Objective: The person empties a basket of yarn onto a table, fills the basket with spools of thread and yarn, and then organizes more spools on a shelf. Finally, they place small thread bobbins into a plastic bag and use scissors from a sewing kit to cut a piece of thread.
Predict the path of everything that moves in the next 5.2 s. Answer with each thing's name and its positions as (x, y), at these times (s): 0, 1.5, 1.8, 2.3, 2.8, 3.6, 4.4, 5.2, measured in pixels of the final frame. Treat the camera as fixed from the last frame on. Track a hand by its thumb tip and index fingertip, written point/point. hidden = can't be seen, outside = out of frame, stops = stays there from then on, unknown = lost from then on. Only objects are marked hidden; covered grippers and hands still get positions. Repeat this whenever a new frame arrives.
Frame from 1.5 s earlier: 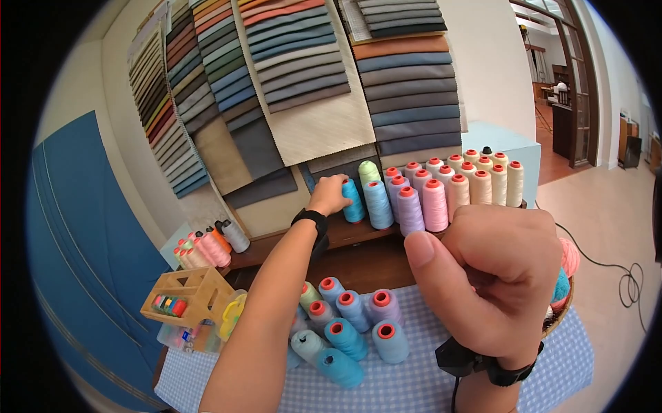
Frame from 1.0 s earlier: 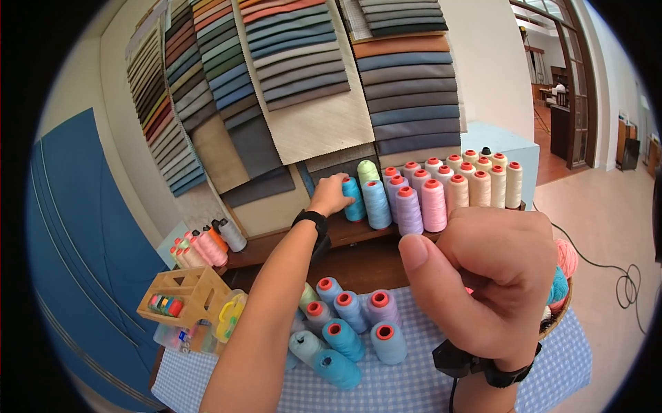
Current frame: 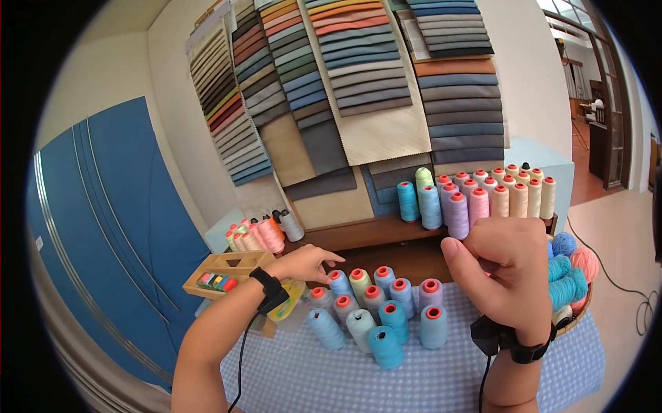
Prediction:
periwinkle blue thread spool: (340, 284) (367, 219) (384, 216) (391, 209) stops
light green thread spool: (360, 283) (360, 283) (360, 283) (360, 283) (360, 283) (360, 283) (362, 283) (365, 227)
left hand: (331, 283)/(342, 260) (363, 221)/(358, 208) (382, 215)/(373, 210) (388, 206)/(380, 205) (388, 205)/(381, 204) (381, 208)/(377, 199) (354, 285)/(360, 269) (361, 226)/(355, 221)
right hand: (446, 247)/(478, 271) (438, 251)/(471, 271) (451, 242)/(486, 264) (461, 237)/(491, 256) (457, 235)/(482, 254) (449, 241)/(481, 260) (433, 265)/(465, 278) (444, 252)/(470, 268)

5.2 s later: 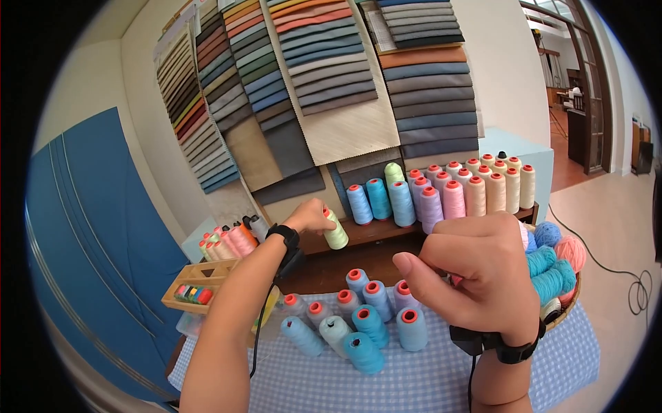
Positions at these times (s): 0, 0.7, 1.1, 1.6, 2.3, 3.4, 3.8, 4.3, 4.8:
light green thread spool: (333, 229) (339, 221) (341, 216) (344, 212) stops
gray thread spool: (295, 307) (295, 307) (295, 307) (295, 307) (295, 307) (295, 307) (298, 306) (309, 235) (320, 226)
left hand: (330, 227)/(324, 223) (338, 223)/(326, 210) (341, 219)/(330, 202) (343, 214)/(333, 198) (344, 212)/(334, 197) (281, 305)/(296, 287) (292, 313)/(305, 298) (306, 237)/(301, 220) (319, 223)/(312, 211)
right hand: (404, 260)/(437, 276) (401, 256)/(436, 272) (406, 255)/(440, 270) (411, 251)/(448, 268) (404, 253)/(443, 271) (383, 279)/(426, 292) (382, 281)/(425, 294) (386, 277)/(425, 287) (392, 267)/(421, 281)

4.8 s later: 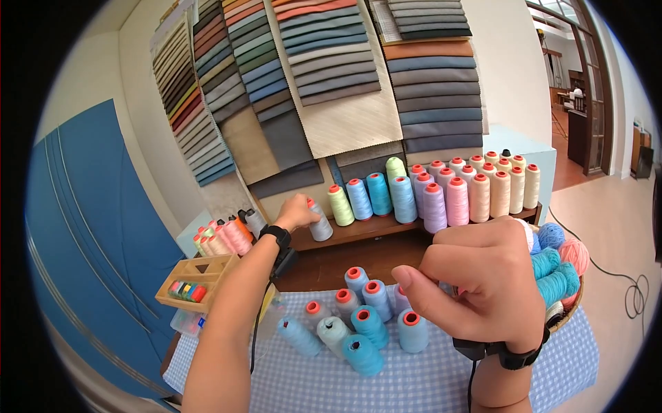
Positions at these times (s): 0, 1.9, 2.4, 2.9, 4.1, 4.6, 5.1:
sky blue thread spool without red core: (300, 336) (300, 336) (300, 336) (300, 336) (300, 336) (281, 293) (290, 233)
left hand: (317, 218)/(310, 206) (338, 221)/(311, 191) (341, 220)/(311, 194) (341, 219)/(309, 184) (289, 332)/(290, 307) (276, 301)/(276, 276) (289, 230)/(278, 218)
right hand: (401, 273)/(433, 289) (392, 269)/(427, 283) (391, 270)/(426, 284) (384, 272)/(421, 286) (390, 286)/(432, 298) (392, 294)/(435, 305) (399, 285)/(444, 299)

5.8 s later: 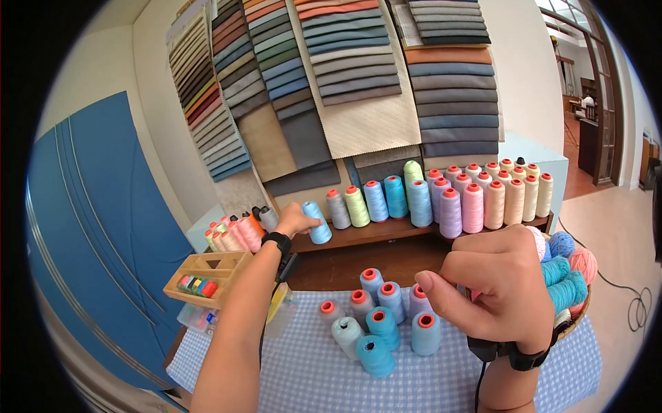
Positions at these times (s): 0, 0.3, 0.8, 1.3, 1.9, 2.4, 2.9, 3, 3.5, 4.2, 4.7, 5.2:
light blue thread spool: (425, 333) (425, 333) (425, 333) (425, 333) (425, 333) (425, 333) (425, 333) (425, 333) (425, 333) (405, 341) (347, 233) (365, 221)
left hand: (320, 223)/(308, 223) (322, 220)/(311, 221) (322, 216)/(311, 217) (323, 213)/(314, 214) (323, 211)/(314, 213) (321, 216)/(314, 216) (324, 248)/(325, 244) (328, 275)/(328, 271) (320, 338)/(320, 309) (318, 348)/(331, 323) (328, 344)/(340, 322) (324, 341)/(338, 327)
right hand: (422, 279)/(457, 292) (415, 276)/(453, 291) (412, 274)/(451, 290) (488, 370)/(500, 358) (511, 366)/(503, 367) (513, 355)/(535, 356) outside/(474, 383) (428, 408)/(451, 366) (391, 307)/(386, 297) (408, 349)/(403, 318) (376, 226)/(366, 200) (390, 212)/(392, 190)

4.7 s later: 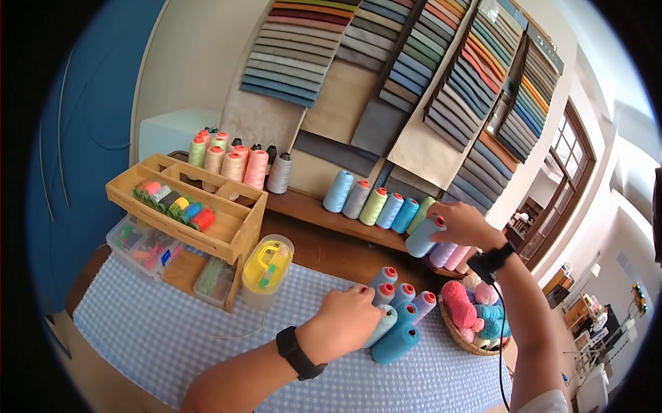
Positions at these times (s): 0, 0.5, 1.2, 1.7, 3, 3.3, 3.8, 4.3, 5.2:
light blue thread spool: (425, 236) (405, 228) (404, 226) (402, 235) stops
lavender thread spool: (423, 305) (423, 305) (423, 305) (423, 305) (398, 223) (393, 225) stops
right hand: (434, 239)/(432, 217) (409, 228)/(416, 212) (409, 232)/(418, 207) (425, 225)/(435, 223) (407, 229)/(408, 206) (400, 227)/(402, 206) (400, 227)/(402, 206) (394, 226)/(396, 201) (393, 228)/(397, 203)

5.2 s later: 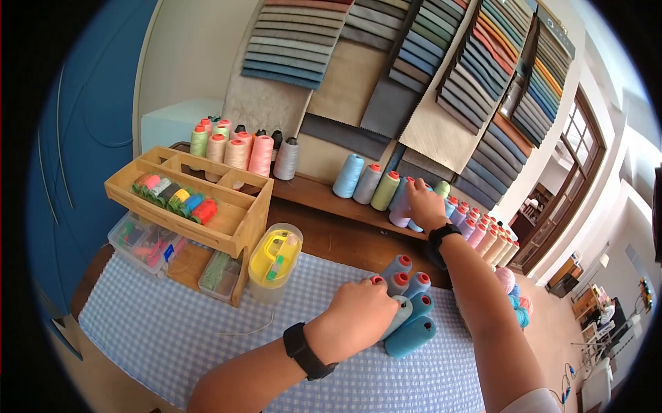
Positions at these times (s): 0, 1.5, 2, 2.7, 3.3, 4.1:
pale blue thread spool: (397, 266) (340, 185) (327, 178) (323, 174) stops
right hand: (406, 214)/(410, 188) (357, 185)/(347, 168) (336, 174)/(332, 158) (330, 177)/(330, 156) (337, 161)/(339, 146) (429, 294)/(411, 275)

